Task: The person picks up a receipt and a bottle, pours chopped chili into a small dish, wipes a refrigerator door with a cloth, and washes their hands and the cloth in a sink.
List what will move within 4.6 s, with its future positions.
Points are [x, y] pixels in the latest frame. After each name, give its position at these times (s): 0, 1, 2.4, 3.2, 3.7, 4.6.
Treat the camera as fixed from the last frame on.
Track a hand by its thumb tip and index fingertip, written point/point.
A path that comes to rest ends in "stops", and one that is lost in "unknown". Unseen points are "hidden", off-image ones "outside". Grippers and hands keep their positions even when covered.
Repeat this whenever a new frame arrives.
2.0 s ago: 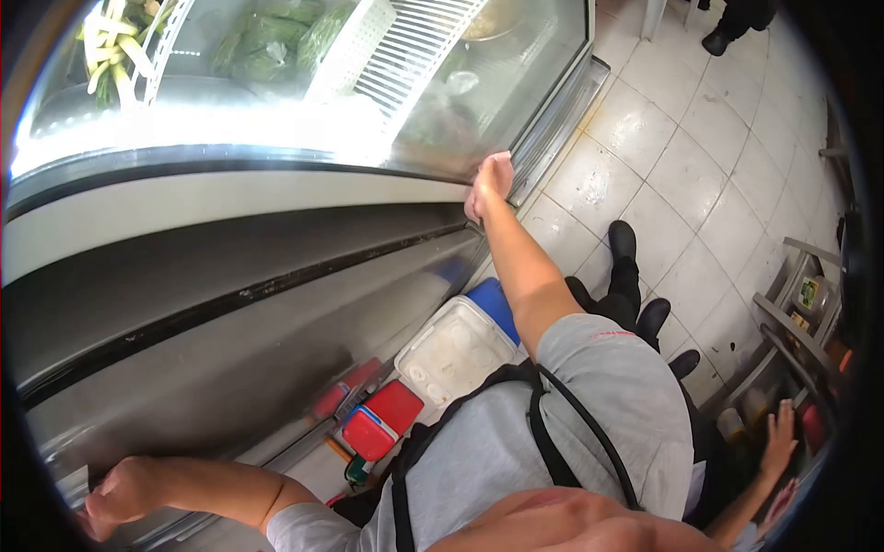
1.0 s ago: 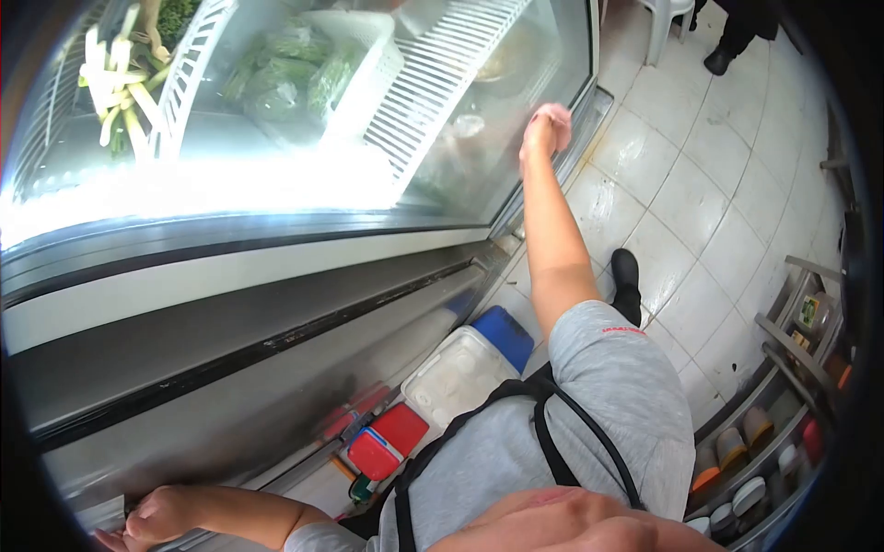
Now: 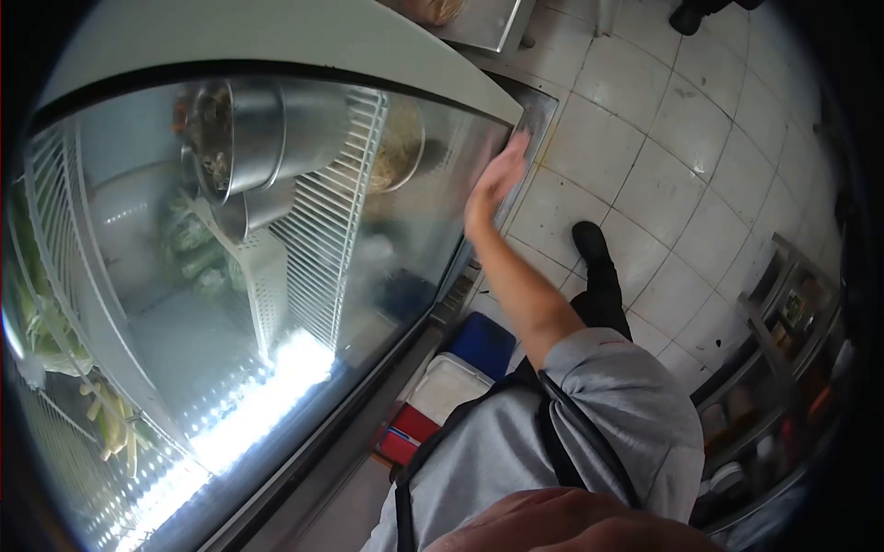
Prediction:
pink cleaning cloth: [511, 159] [482, 191] hidden hidden hidden hidden
left hand: outside outside outside outside outside [381, 458]/[369, 464]
right hand: [509, 153]/[524, 138] [454, 221]/[465, 209] unknown

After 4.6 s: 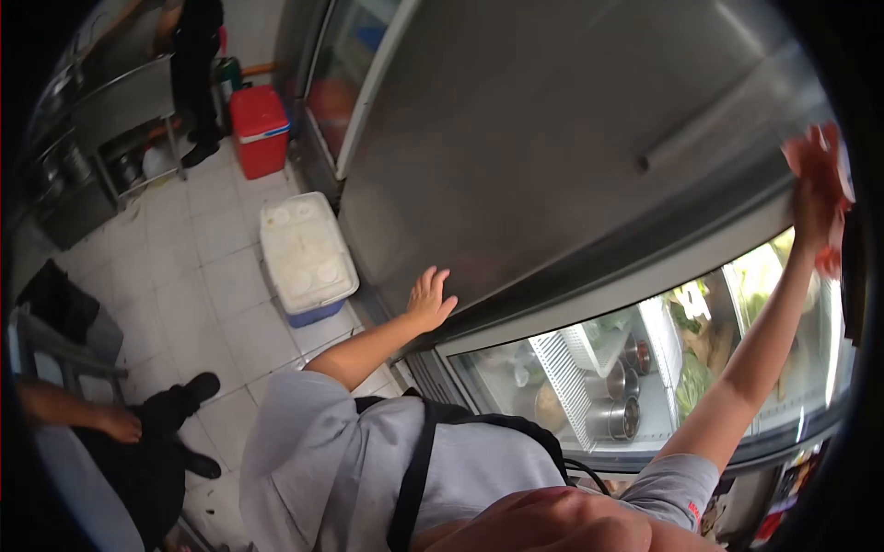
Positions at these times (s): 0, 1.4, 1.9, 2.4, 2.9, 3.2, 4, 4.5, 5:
pink cleaning cloth: [823, 179] [490, 355] [338, 253] outside [351, 64] outside [390, 28] [338, 167] [289, 143]
left hand: [453, 301]/[445, 271] [279, 326]/[269, 323] [213, 352]/[205, 346] [139, 311]/[135, 317] [157, 275]/[157, 283] [162, 245]/[161, 251] [167, 222]/[167, 228] [151, 242]/[145, 249] [175, 171]/[170, 178]
right hand: [832, 180]/[823, 143] [473, 346]/[465, 342] [357, 238]/[339, 236] outside [347, 62]/[350, 64] outside [380, 29]/[399, 26] [342, 155]/[351, 161] [365, 68]/[374, 66]

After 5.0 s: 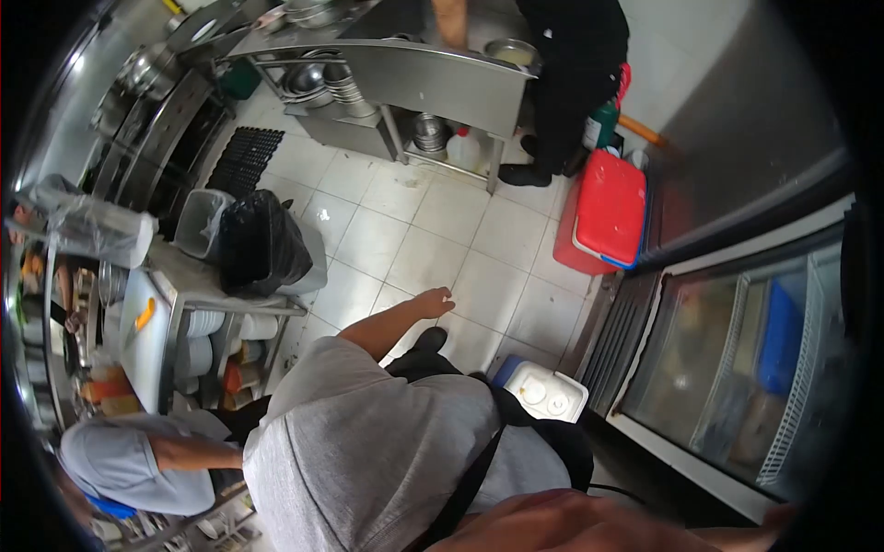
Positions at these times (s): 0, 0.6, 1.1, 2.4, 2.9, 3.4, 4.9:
pink cleaning cloth: [598, 394] [574, 326] [366, 24] outside outside [238, 7] [267, 32]
dark green scouring pad: hidden hidden hidden hidden outside [224, 8] hidden
left hand: [451, 307]/[444, 297] [291, 299]/[285, 302] [260, 230]/[262, 237] [173, 117]/[171, 122] [181, 108]/[181, 112] [225, 9]/[229, 8] [267, 23]/[269, 16]
right hand: [717, 434]/[725, 434] [525, 298]/[526, 301] outside outside outside outside/[230, 2] outside

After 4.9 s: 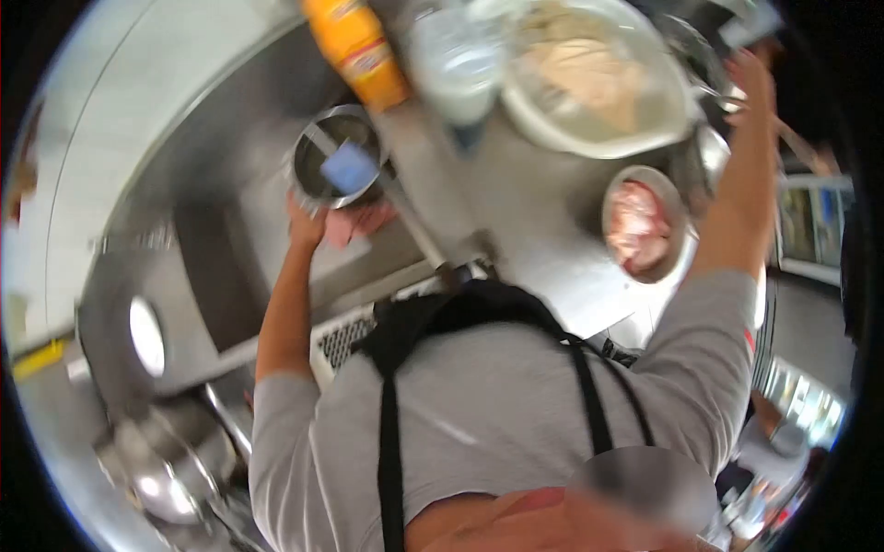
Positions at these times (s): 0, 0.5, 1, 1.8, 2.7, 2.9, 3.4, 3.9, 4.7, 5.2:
pink cleaning cloth: [359, 221] [362, 217] [228, 255] [168, 245] [296, 184] [283, 179] [177, 247] [191, 253] [171, 246] [182, 246]
left hand: [323, 204]/[294, 187] [345, 216]/[341, 210] [233, 248]/[237, 246] [156, 232]/[160, 225] [222, 215]/[233, 210] [219, 220]/[234, 214] [178, 222]/[186, 216] [174, 230]/[182, 227] [178, 225]/[187, 221] [185, 230]/[191, 227]

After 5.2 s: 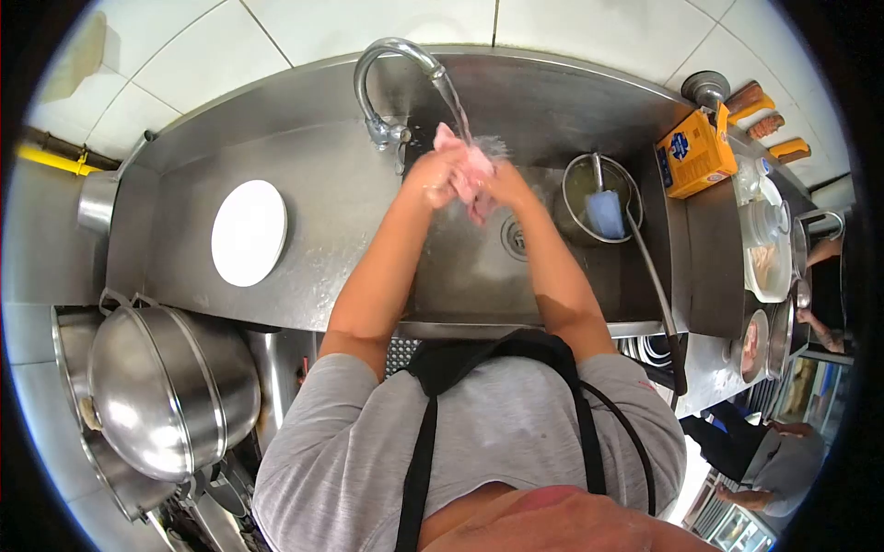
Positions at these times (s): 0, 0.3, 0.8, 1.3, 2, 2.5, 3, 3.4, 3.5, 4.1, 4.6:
pink cleaning cloth: [466, 168] [477, 173] [475, 171] [475, 186] [476, 174] [452, 189] [475, 201] [488, 171] [508, 175] [465, 185] [484, 169]
left hand: [463, 154]/[469, 156] [455, 157]/[468, 162] [471, 154]/[485, 158] [464, 146]/[484, 153] [456, 143]/[481, 152] [457, 151]/[473, 164] [471, 178]/[473, 184] [463, 141]/[478, 147] [471, 142]/[485, 150] [469, 162]/[488, 176] [495, 166]/[504, 168]
right hand: [468, 172]/[469, 171] [430, 192]/[443, 181] [465, 166]/[469, 163] [457, 152]/[457, 166] [487, 140]/[479, 155] [453, 168]/[464, 175] [452, 159]/[466, 150] [430, 168]/[440, 171] [444, 151]/[458, 158] [453, 147]/[447, 150] [445, 182]/[455, 184]

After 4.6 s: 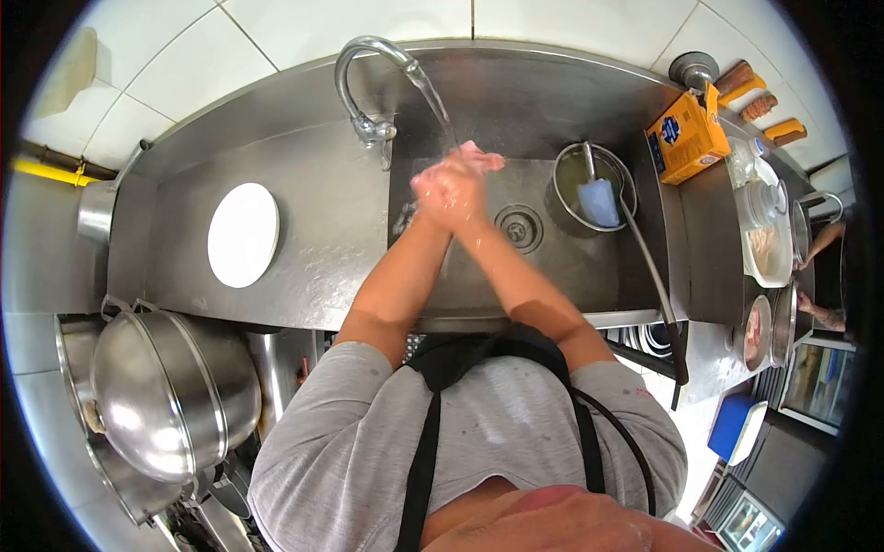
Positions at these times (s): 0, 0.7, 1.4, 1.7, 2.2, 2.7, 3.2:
pink cleaning cloth: [470, 161] [463, 182] [442, 172] [458, 187] [446, 180] [441, 148] [522, 175]
left hand: [481, 158]/[490, 160] [450, 146]/[464, 151] [442, 139]/[458, 145] [447, 127]/[461, 136] [413, 151]/[427, 159] [392, 89]/[411, 120] [524, 154]/[540, 156]
right hand: [429, 175]/[439, 177] [470, 142]/[467, 151] [437, 154]/[445, 164] [460, 129]/[464, 143] [451, 186]/[449, 178] [442, 162]/[433, 162] [520, 157]/[512, 151]

